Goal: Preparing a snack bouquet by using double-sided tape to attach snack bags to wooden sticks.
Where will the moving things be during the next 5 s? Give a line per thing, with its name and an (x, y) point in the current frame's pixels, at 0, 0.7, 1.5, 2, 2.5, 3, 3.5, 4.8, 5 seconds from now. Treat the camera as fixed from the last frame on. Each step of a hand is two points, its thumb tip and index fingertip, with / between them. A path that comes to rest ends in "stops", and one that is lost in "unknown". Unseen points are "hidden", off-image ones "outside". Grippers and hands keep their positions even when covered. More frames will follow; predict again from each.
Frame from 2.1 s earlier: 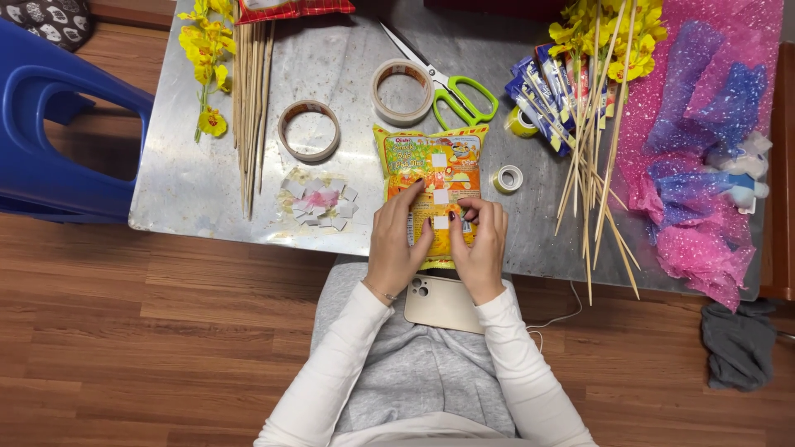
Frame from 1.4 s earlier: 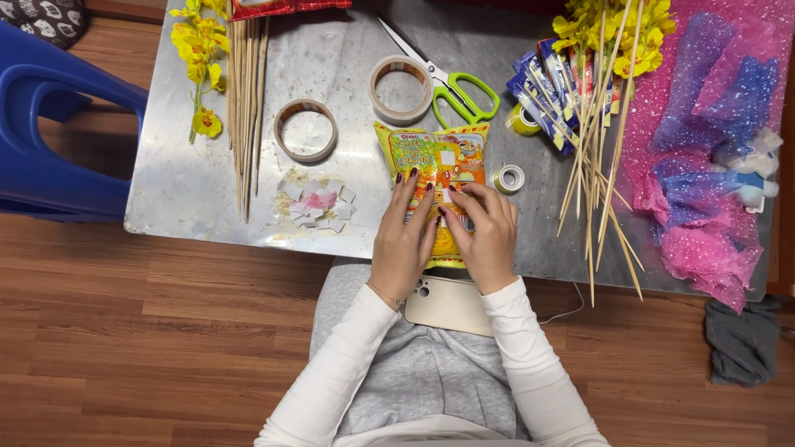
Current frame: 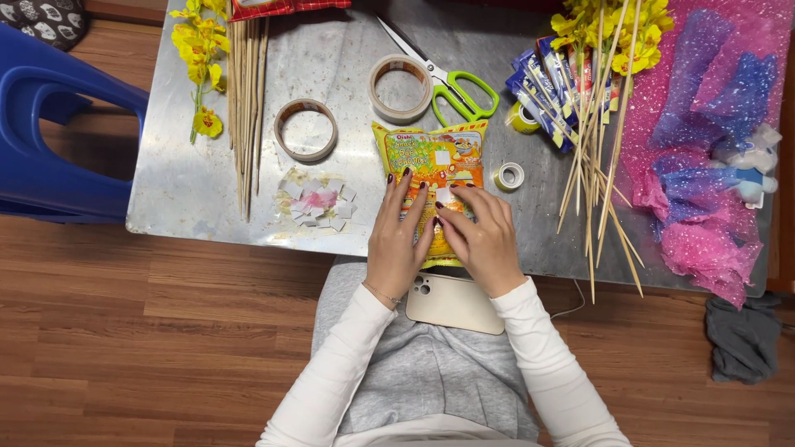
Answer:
white tape backing square: (443, 195) (443, 195) (439, 191) (439, 190) (437, 190) (440, 192) (443, 218) stops
left hand: (431, 220)/(426, 190) (431, 211)/(424, 176) (431, 206)/(431, 171) (431, 207)/(431, 172) (429, 208)/(428, 175) (429, 210)/(426, 176) (439, 228)/(441, 222) (416, 217)/(418, 211) (415, 218)/(419, 212)
right hand: (445, 219)/(439, 211) (438, 202)/(444, 183) (438, 199)/(442, 186) (440, 198)/(441, 193) (438, 200)/(442, 198) (444, 198)/(445, 196) (450, 219)/(450, 216) (443, 226)/(445, 221) (446, 224)/(445, 221)

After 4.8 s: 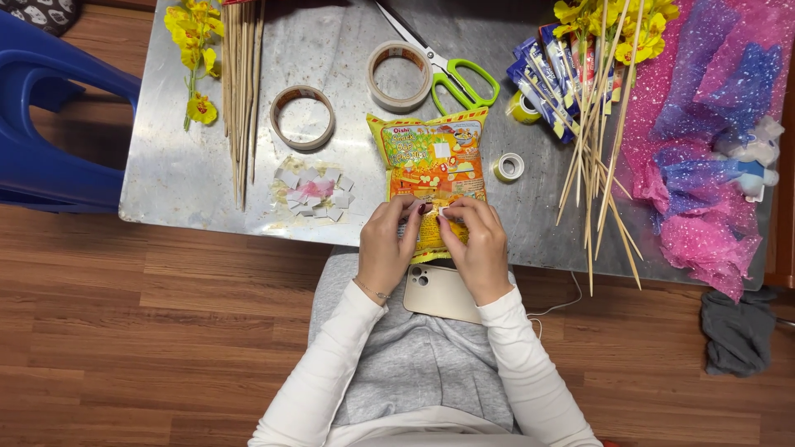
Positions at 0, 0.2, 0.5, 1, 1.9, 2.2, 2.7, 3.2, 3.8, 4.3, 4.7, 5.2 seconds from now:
yellow snack bag: (432, 185) (431, 185) (428, 183) (424, 171) (418, 159) (418, 160) (419, 160) (422, 164) (425, 174) stops
white tape backing square: (439, 211) (441, 209) (468, 204) (433, 172) hidden hidden hidden hidden hidden hidden hidden hidden
white tape backing square: (434, 212) (435, 212) (467, 205) (434, 175) hidden hidden hidden hidden hidden hidden hidden hidden
left hand: (416, 211)/(418, 204) (416, 212)/(419, 205) (412, 210)/(416, 205) (418, 176)/(427, 169) (400, 134)/(409, 131) (399, 133)/(410, 131) (399, 137)/(411, 132) (411, 146)/(418, 135) (403, 136)/(413, 127) (409, 138)/(420, 130) stops
right hand: (444, 220)/(446, 215) (447, 218)/(446, 215) (476, 206)/(475, 202) (443, 172)/(442, 167) (424, 135)/(427, 126) (428, 132)/(427, 127) (431, 134)/(428, 127) (425, 144)/(427, 126) (427, 153)/(431, 134) stops

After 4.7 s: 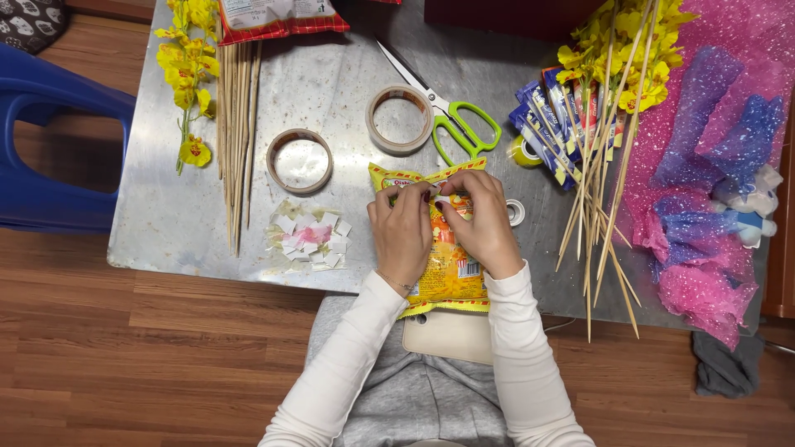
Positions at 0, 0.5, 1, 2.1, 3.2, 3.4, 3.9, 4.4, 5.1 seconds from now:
white tape backing square: (441, 199) (441, 199) (441, 199) (440, 200) (437, 194) (439, 190) (442, 189) (454, 178) (318, 233)
left hand: (422, 198)/(432, 187) (422, 197)/(433, 187) (421, 193)/(431, 181) (425, 193)/(435, 182) (419, 209)/(423, 201) (422, 203)/(424, 197) (423, 202)/(428, 196) (416, 206)/(423, 199) (308, 245)/(314, 234)
right hand: (443, 208)/(445, 195) (442, 206)/(443, 198) (443, 203)/(455, 189) (436, 204)/(445, 202) (433, 213)/(439, 191) (435, 206)/(439, 193) (446, 195)/(442, 193) (465, 181)/(459, 174) (326, 231)/(327, 224)

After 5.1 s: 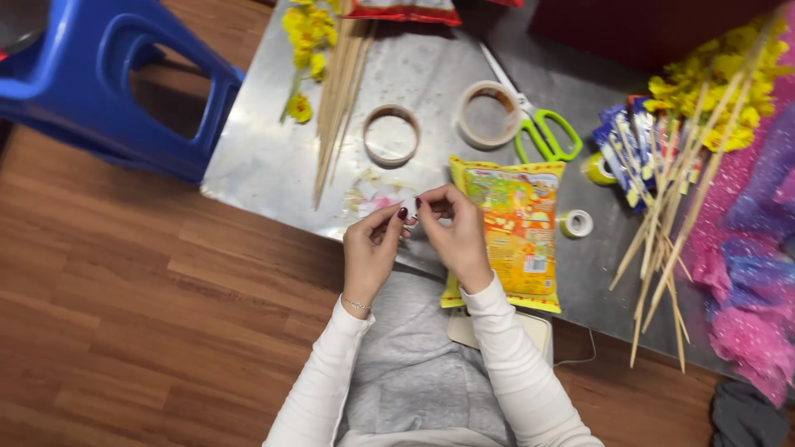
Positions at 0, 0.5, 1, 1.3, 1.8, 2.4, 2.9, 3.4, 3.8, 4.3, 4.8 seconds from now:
white tape backing square: (410, 207) (375, 203) (371, 208) (380, 201) hidden hidden hidden hidden hidden hidden hidden
left hand: (402, 215)/(407, 207) (356, 210)/(356, 195) (364, 221)/(362, 202) (361, 220)/(356, 200) (352, 223)/(349, 201) (367, 226)/(363, 209) (367, 232)/(357, 208) (370, 234)/(364, 212) (357, 226)/(351, 205) (371, 231)/(365, 209) (374, 242)/(354, 201)
right hand: (417, 207)/(419, 201) (390, 205)/(393, 199) (385, 208)/(386, 204) (400, 206)/(396, 200) (409, 230)/(405, 214) (414, 216)/(417, 195) (414, 218)/(418, 209) (414, 215)/(417, 211) (376, 214)/(373, 206) (403, 240)/(412, 222) (401, 235)/(407, 231)

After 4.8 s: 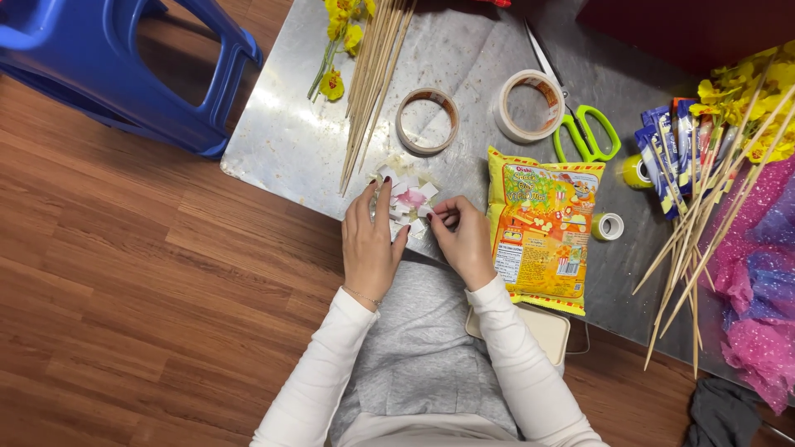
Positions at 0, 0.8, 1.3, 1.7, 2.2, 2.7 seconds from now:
left hand: (405, 225)/(389, 181) (405, 222)/(388, 187) (383, 210)/(382, 187) stops
right hand: (430, 218)/(436, 214) (422, 197)/(419, 190) (424, 201)/(425, 193) (442, 201)/(440, 190) (405, 234)/(411, 226) (423, 200)/(425, 193)

